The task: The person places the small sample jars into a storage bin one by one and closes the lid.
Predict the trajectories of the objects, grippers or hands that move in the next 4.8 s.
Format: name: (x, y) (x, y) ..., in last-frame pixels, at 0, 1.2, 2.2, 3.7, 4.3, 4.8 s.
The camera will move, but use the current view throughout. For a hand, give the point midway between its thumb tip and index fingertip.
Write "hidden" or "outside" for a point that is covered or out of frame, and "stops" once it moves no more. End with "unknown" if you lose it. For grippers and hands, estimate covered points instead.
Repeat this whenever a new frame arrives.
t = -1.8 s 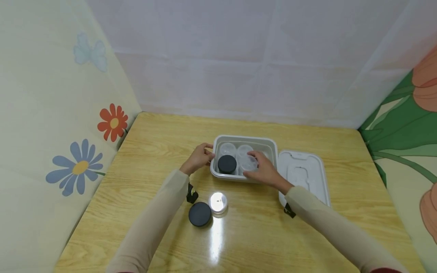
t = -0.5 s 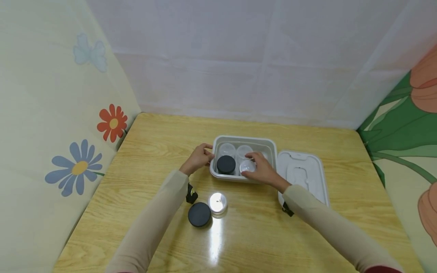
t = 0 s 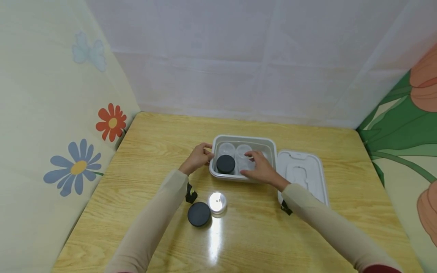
right hand: (236, 163) (236, 163) (227, 181) (211, 199) stops

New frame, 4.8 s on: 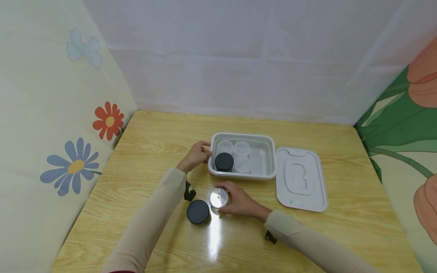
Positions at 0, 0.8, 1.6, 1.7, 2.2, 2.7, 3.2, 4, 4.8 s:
small clear plastic jar: (219, 199) (234, 190) (247, 172) (249, 170) (262, 156) (265, 149) (263, 149) (262, 152) (260, 155)
right hand: (209, 199) (224, 189) (238, 172) (240, 168) (254, 154) (256, 146) (255, 147) stops

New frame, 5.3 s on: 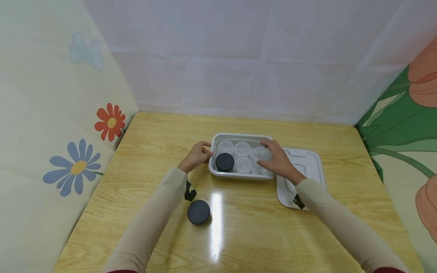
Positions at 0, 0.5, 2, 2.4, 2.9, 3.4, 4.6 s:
small jar with black lid: (199, 212) (199, 212) (199, 212) (199, 212) (199, 212) (198, 212) (215, 203)
right hand: (252, 152) (244, 160) (205, 201) (197, 211) (191, 214) (189, 213) (206, 203)

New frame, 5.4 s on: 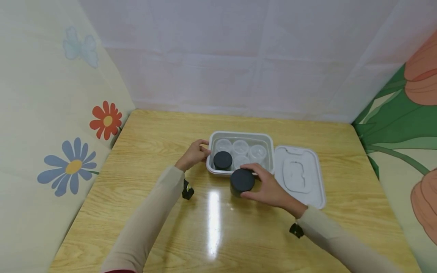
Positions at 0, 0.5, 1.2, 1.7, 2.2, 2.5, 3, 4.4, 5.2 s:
small jar with black lid: (242, 181) (257, 165) (265, 156) (265, 159) (264, 161) (263, 162) (260, 164) stops
left hand: (204, 148) (203, 148) (203, 148) (203, 148) (203, 148) (203, 149) (203, 148) (190, 156) (207, 189)
right hand: (233, 181) (248, 165) (256, 155) (256, 157) (255, 160) (254, 161) (254, 162) (273, 151) (295, 145)

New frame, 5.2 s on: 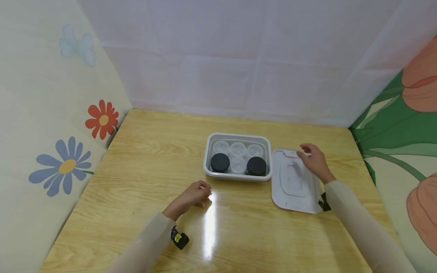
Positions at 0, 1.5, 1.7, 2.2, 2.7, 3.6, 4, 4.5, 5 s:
white storage bin lid: (296, 180) (296, 180) (296, 180) (298, 185) (301, 183) (283, 175) (273, 174) (265, 173) (259, 172)
left hand: (203, 191) (261, 198) (262, 198) (267, 202) (266, 199) (240, 181) (227, 175) (218, 171) (209, 168)
right hand: (293, 148) (302, 149) (302, 149) (305, 151) (311, 150) (307, 151) (302, 153) (298, 156) (292, 164)

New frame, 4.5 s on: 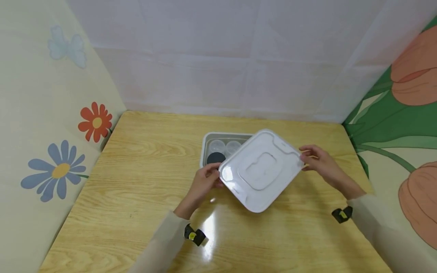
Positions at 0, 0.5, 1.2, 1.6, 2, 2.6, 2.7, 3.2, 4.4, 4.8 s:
white storage bin lid: (261, 170) (255, 169) (249, 173) (246, 172) (246, 169) (243, 168) (242, 169) (242, 173) (239, 153) (239, 152)
left hand: (215, 169) (206, 167) (199, 170) (197, 169) (195, 166) (191, 163) (191, 163) (188, 163) (188, 162) (193, 164)
right hand: (293, 152) (288, 161) (284, 169) (280, 170) (281, 168) (283, 170) (282, 172) (283, 180) (275, 134) (265, 129)

